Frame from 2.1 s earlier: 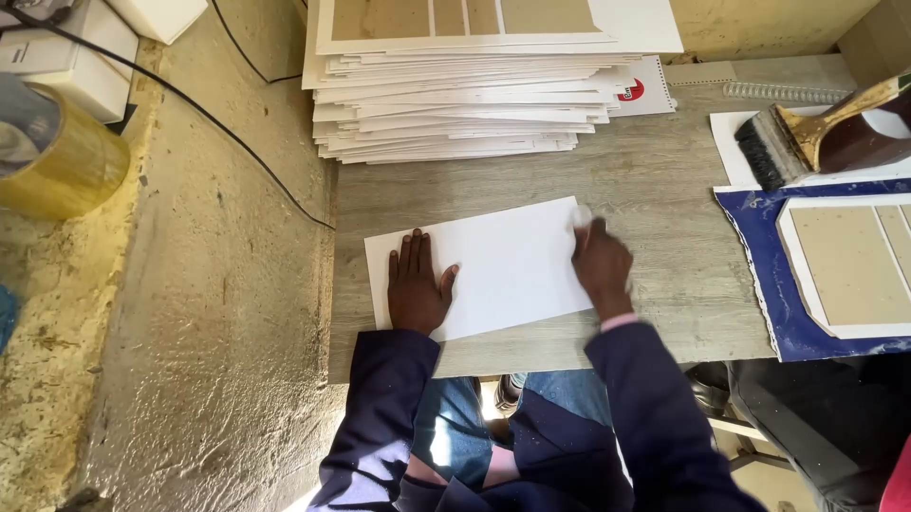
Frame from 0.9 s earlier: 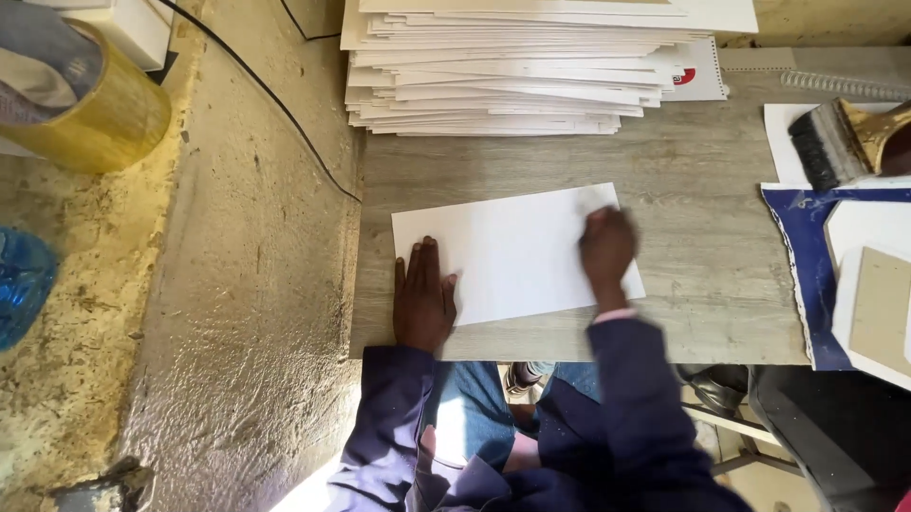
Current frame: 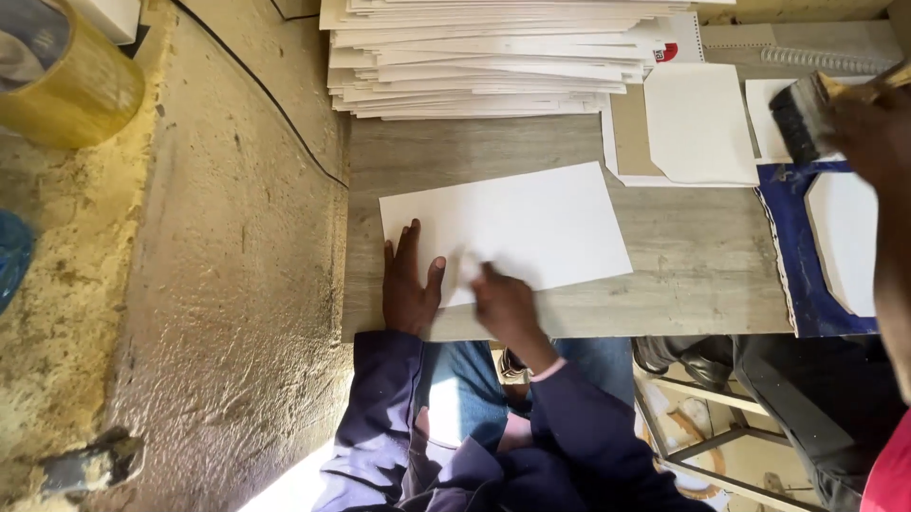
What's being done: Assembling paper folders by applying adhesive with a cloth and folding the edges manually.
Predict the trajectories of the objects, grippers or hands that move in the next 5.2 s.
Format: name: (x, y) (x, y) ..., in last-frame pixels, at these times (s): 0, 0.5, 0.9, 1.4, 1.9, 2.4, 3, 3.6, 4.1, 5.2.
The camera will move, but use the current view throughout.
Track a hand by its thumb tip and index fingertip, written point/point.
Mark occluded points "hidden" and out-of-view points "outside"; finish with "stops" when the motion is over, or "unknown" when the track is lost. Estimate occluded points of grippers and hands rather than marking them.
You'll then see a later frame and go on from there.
white paper-covered cardboard folder: (505, 235) (512, 271) (668, 189) outside outside stops
white paper-covered cardboard folder: (680, 125) (680, 125) (680, 125) (680, 125) (680, 125) (678, 127) (656, 183) (583, 319) (526, 317) (515, 297)
small white cloth: (471, 269) (374, 301) (391, 283) (395, 286) (394, 289) (390, 291) (410, 268) (501, 148) stops
left hand: (440, 259)/(417, 224) (375, 293)/(365, 273) (393, 286)/(379, 263) (394, 283)/(383, 268) (397, 280)/(387, 270) (397, 283)/(389, 271) (420, 242)/(426, 255) (507, 371)/(501, 359) (480, 338)/(482, 325) (414, 241)/(410, 234)
right hand: (475, 292)/(480, 277) (460, 366)/(469, 297) (722, 231)/(702, 247) outside (473, 186)/(471, 166) (722, 150)/(760, 160) (697, 206)/(699, 214) (640, 308)/(629, 302) (605, 294)/(589, 277) (616, 234)/(615, 228)

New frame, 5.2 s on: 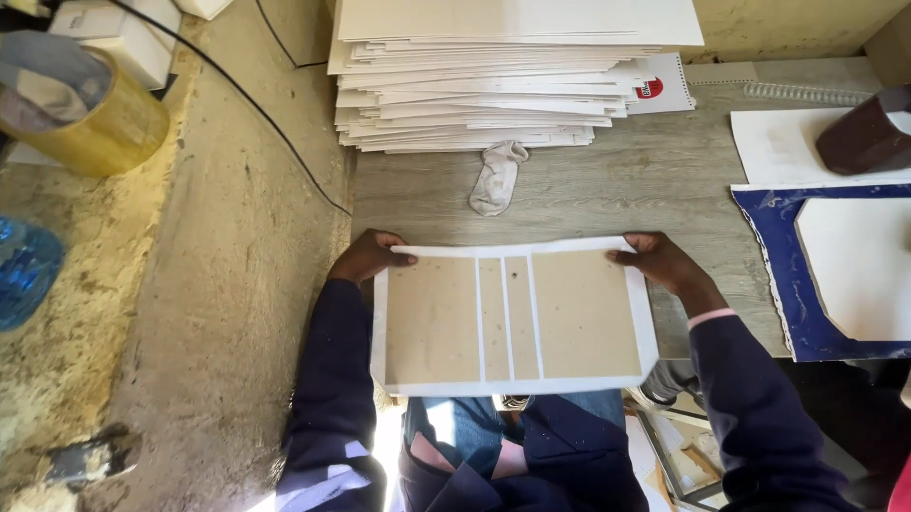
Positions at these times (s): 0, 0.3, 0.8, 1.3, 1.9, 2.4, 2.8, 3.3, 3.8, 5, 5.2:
white paper-covered cardboard folder: (510, 316) (510, 288) (501, 287) (500, 293) (500, 292) (502, 291) (500, 295) (501, 295) (501, 295) (505, 294) (510, 318)
small white cloth: (497, 178) (497, 178) (497, 178) (497, 178) (497, 178) (497, 178) (497, 178) (511, 195) (512, 196) (439, 174) (441, 180)
left hand: (415, 263)/(412, 256) (409, 234)/(406, 228) (468, 239)/(470, 225) (484, 262)/(489, 242) (476, 262)/(474, 227) (451, 251)/(447, 235) (445, 252)/(426, 222) (432, 250)/(424, 235) (431, 248)/(419, 230) (506, 349)/(482, 374) (474, 390)/(462, 381)
right hand: (612, 256)/(612, 250) (585, 236)/(591, 223) (494, 256)/(512, 221) (497, 258)/(502, 243) (504, 260)/(529, 239) (530, 256)/(556, 233) (538, 259)/(567, 243) (508, 244)/(513, 244) (491, 249)/(494, 243) (439, 215)/(449, 163) (504, 253)/(527, 248)

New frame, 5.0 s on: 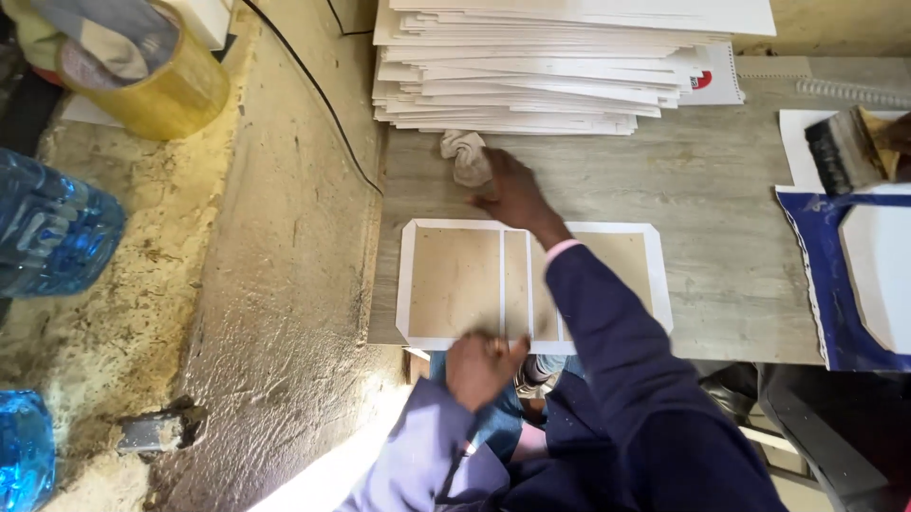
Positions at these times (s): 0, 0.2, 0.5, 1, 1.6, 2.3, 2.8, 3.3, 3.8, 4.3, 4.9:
white paper-covered cardboard folder: (530, 284) (530, 308) (529, 345) (581, 295) (537, 272) (534, 287) stops
small white cloth: (467, 158) (468, 164) (468, 164) (468, 164) (468, 164) (468, 164) (468, 164) (468, 164) (468, 164) (469, 157) (592, 190)
left hand: (532, 340)/(506, 363) (494, 379)/(482, 368) (461, 332)/(450, 319) (504, 364)/(502, 344) (434, 220)/(433, 210) (527, 252)/(521, 239) (524, 250)/(525, 233) (481, 235)/(478, 224) stops
right hand: (468, 201)/(482, 148) (532, 242)/(555, 239) (517, 267)/(516, 208) (617, 190)/(591, 160) (622, 222)/(627, 207) (540, 248)/(543, 227) (537, 256)/(573, 221) (574, 257)/(597, 215) (555, 259)/(585, 218) (488, 195)/(481, 186) (574, 227)/(579, 227)

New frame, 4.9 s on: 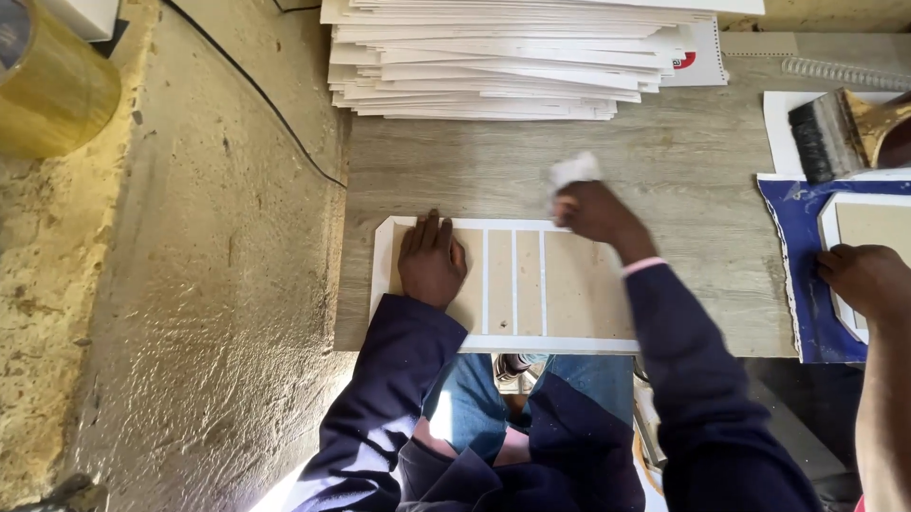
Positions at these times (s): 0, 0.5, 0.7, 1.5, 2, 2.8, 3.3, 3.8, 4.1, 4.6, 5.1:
white paper-covered cardboard folder: (514, 284) (514, 284) (514, 284) (544, 348) (517, 324) (517, 329) (518, 333) (506, 324) (504, 324) (508, 328) (512, 326)
small white cloth: (572, 179) (387, 167) (404, 162) stops
left hand: (450, 237)/(449, 222) (451, 273)/(454, 255) (452, 359)/(447, 382) (440, 252)/(444, 253) (442, 200)/(442, 198) (437, 220)/(442, 208) (449, 243)/(450, 235) (438, 208)/(439, 203) (452, 250)/(460, 237) (464, 244)/(467, 228) (469, 237)/(467, 213)
right hand: (553, 220)/(558, 219) (364, 218)/(386, 214) (459, 214)/(472, 173) (565, 204)/(560, 196) (583, 192)/(575, 193) (584, 201)/(581, 206) (592, 214)/(583, 216) (525, 210)/(525, 187) (465, 239)/(470, 192) (481, 245)/(481, 240) (505, 224)/(524, 224)

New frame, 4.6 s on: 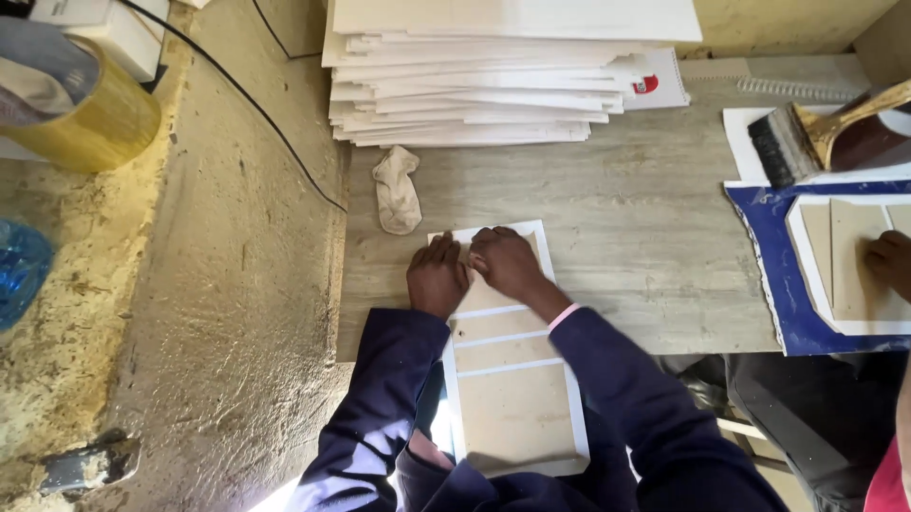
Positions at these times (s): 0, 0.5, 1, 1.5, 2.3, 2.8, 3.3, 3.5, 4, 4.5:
white paper-covered cardboard folder: (503, 338) (506, 336) (507, 339) (507, 339) (478, 232) (490, 262) stops
small white cloth: (397, 189) (397, 189) (451, 186) (619, 207) (621, 208) (639, 218) (527, 212) (503, 168) (609, 190) (522, 241)
left hand: (457, 259)/(459, 244) (461, 252)/(457, 230) (455, 258)/(458, 246) (432, 353)/(439, 360) (538, 272)/(564, 229) (484, 296)/(461, 249) (500, 268)/(461, 232) (501, 269)/(462, 233) (498, 267)/(466, 233) (489, 257)/(475, 231)
right hand: (473, 261)/(473, 257) (494, 240)/(512, 240) (454, 231)/(461, 224) (631, 242)/(631, 245) (629, 243)/(633, 241) (641, 230)/(646, 225) (517, 248)/(521, 252) (487, 195)/(491, 201) (592, 191)/(595, 201) (502, 276)/(507, 281)

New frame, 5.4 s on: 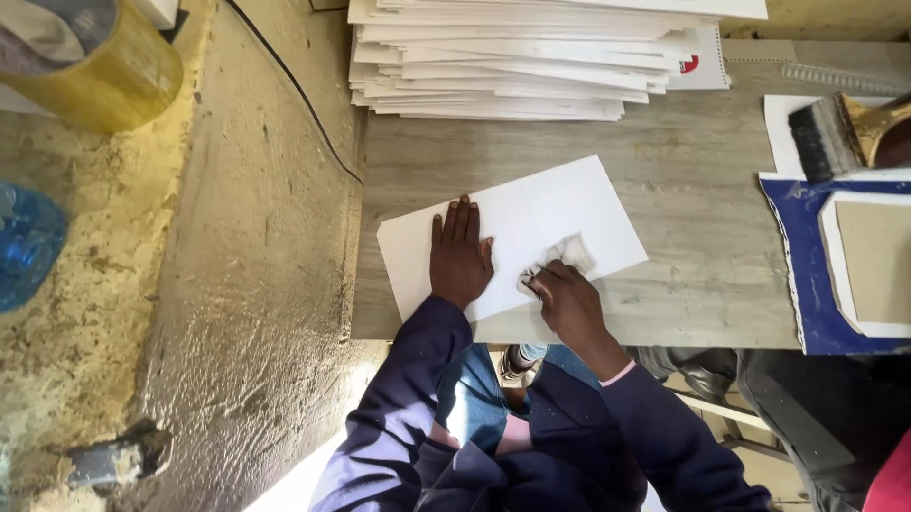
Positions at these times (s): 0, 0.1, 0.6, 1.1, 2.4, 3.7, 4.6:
white paper-covered cardboard folder: (511, 243) (511, 243) (511, 243) (511, 243) (511, 243) (576, 262) (530, 340)
small white cloth: (558, 262) (564, 267) (496, 190) (531, 273) (611, 197) (482, 163) (482, 163)
left hand: (492, 237)/(475, 206) (480, 244)/(468, 209) (464, 251)/(453, 221) (457, 250)/(452, 221) (456, 250)/(452, 225) (381, 331)/(377, 322) (475, 240)/(477, 232)
right hand: (539, 288)/(534, 289) (542, 295)/(538, 298) (468, 185)/(470, 195) (510, 291)/(506, 294) (608, 193)/(613, 197) (674, 304)/(684, 324) (615, 238)/(616, 232)

